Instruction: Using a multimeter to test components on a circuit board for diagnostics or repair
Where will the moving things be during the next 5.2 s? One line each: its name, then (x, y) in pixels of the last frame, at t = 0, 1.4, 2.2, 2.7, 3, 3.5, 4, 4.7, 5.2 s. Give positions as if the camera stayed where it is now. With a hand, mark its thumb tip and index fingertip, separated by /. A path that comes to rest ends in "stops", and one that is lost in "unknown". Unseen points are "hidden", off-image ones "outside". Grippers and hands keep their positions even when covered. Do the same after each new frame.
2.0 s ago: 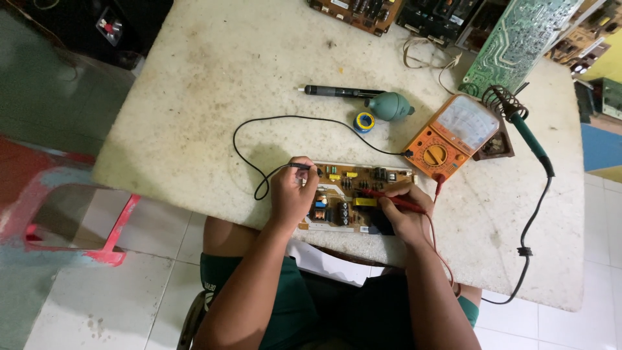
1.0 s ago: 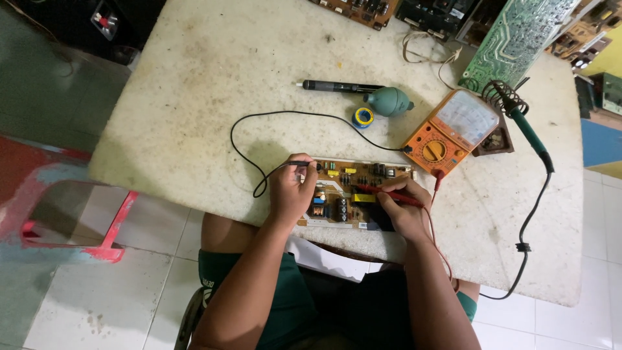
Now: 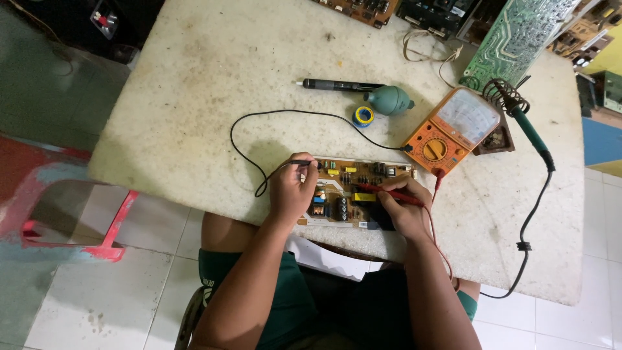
right hand: (380, 193)/(384, 189) (382, 191)/(387, 190) (382, 191)/(388, 190) (382, 191)/(387, 189) (382, 191)/(388, 189) (382, 190)/(387, 189) (392, 185)/(398, 185) (386, 183)/(393, 183) (386, 183)/(392, 183)

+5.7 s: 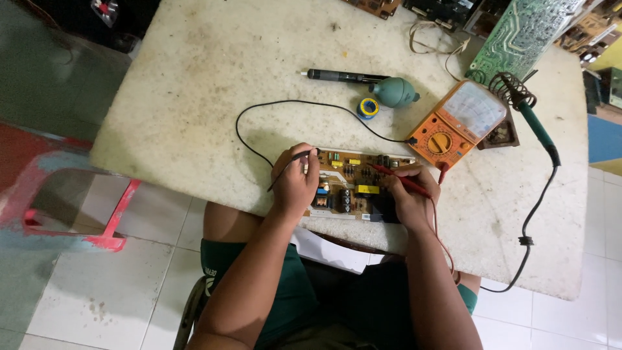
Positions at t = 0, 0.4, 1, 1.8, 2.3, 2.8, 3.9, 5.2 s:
black multimeter probe: (302, 155) (308, 158) (306, 153) (308, 157) (328, 172) (332, 183) (333, 181) (330, 168)
left hand: (311, 150)/(314, 152) (318, 155)/(318, 159) (318, 154)/(317, 157) (320, 158)/(319, 161) (338, 167)/(341, 170) (345, 173)/(349, 174) (345, 173)/(347, 173) (339, 164)/(345, 166)

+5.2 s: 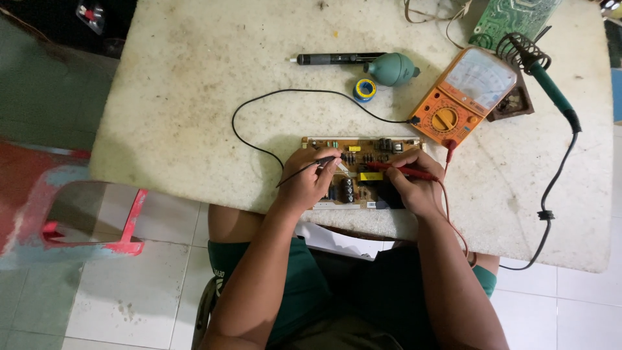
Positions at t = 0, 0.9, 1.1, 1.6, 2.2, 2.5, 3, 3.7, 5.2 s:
red multimeter probe: (400, 170) (401, 170) (400, 170) (412, 166) (400, 164) stops

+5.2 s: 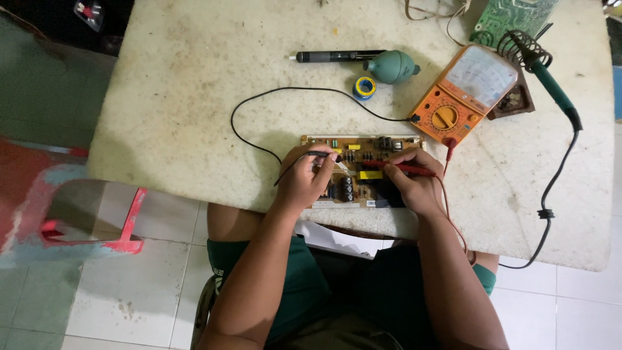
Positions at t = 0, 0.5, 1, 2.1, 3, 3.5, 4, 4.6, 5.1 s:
black multimeter probe: (320, 154) (324, 156) (324, 156) (324, 156) (341, 147) (348, 148) (345, 145) (344, 146) (340, 143)
red multimeter probe: (398, 166) (416, 165) (419, 171) (418, 170) (417, 171) (417, 170) (418, 170) (419, 166) (416, 165)
left hand: (335, 153)/(334, 153) (335, 153)/(337, 155) (335, 154)/(337, 155) (334, 153)/(337, 154) (351, 144)/(355, 146) (355, 146)/(362, 148) (353, 144)/(360, 147) (353, 146)/(359, 148) (352, 145)/(355, 146)
right hand: (385, 165)/(391, 163) (397, 162)/(403, 163) (407, 169)/(418, 171) (405, 169)/(414, 169) (407, 168)/(414, 167) (407, 168)/(413, 169) (406, 169)/(412, 168) (411, 162)/(417, 164) (405, 162)/(411, 163)

